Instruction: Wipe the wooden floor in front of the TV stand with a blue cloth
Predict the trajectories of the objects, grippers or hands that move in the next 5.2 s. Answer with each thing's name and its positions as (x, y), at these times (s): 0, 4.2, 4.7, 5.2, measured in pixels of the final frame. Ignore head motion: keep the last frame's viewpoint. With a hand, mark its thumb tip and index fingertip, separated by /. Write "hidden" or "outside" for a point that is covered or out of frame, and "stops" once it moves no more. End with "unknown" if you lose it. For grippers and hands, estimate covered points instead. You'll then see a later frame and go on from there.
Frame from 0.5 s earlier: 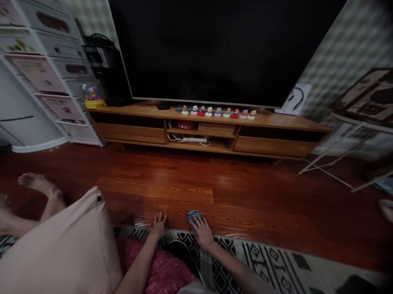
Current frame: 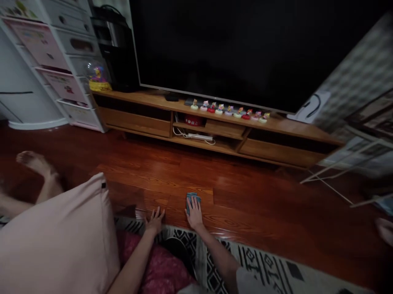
blue cloth: (193, 203) (186, 201) (185, 202) (184, 223)
left hand: (159, 228)/(165, 212) (169, 225)/(166, 211) stops
right hand: (187, 210)/(189, 199) (180, 211)/(180, 199) (178, 212)/(178, 201) (180, 238)/(177, 224)

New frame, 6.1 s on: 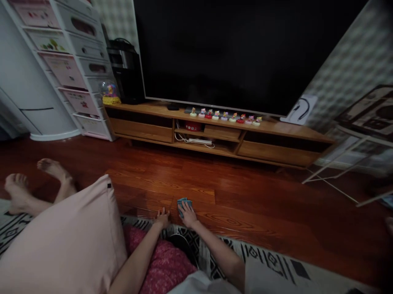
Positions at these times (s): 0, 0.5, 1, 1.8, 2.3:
blue cloth: (185, 206) (189, 219) (197, 198) (195, 199) (214, 206)
right hand: (180, 217)/(178, 206) (187, 235)/(181, 221) (191, 207)/(191, 198) (189, 207)/(188, 198) (208, 212)/(207, 204)

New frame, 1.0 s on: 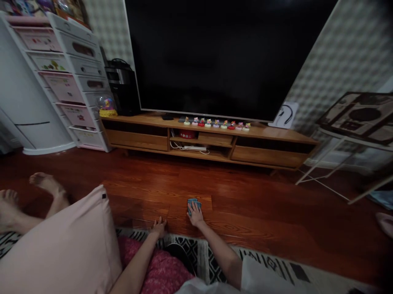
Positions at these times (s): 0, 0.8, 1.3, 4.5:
blue cloth: (194, 206) (192, 207) (212, 212) (236, 211)
right hand: (188, 215)/(188, 205) (187, 216)/(185, 206) (206, 219)/(205, 211) (226, 210)/(230, 204)

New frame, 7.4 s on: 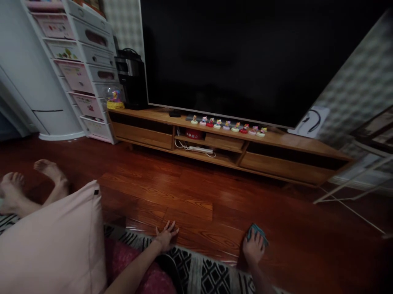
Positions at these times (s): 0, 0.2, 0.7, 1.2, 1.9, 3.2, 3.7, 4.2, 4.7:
blue cloth: (257, 236) (234, 223) (223, 226) (242, 214) (179, 198) (223, 223) (200, 222) (199, 233) (200, 224)
right hand: (245, 237)/(252, 228) (223, 227)/(229, 217) (223, 238)/(218, 226) (232, 210)/(240, 207) (179, 206)/(174, 197) (220, 235)/(220, 223) (191, 228)/(195, 217) (190, 240)/(193, 226) (190, 232)/(196, 222)

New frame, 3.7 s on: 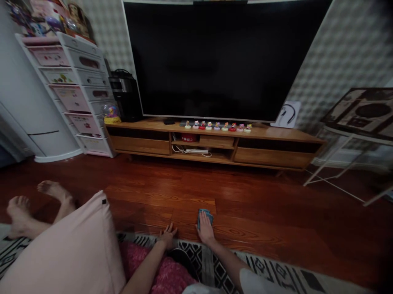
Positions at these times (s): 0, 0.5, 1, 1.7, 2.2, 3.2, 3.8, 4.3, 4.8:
blue cloth: (205, 218) (206, 228) (206, 220) (196, 229) (212, 223) (204, 211) (191, 218) (195, 232) (203, 210)
right hand: (198, 225)/(200, 214) (199, 237)/(200, 224) (197, 229)/(202, 219) (193, 239)/(191, 224) (206, 232)/(205, 221) (198, 219)/(197, 209) (188, 229)/(184, 218) (193, 248)/(189, 235) (196, 218)/(196, 207)

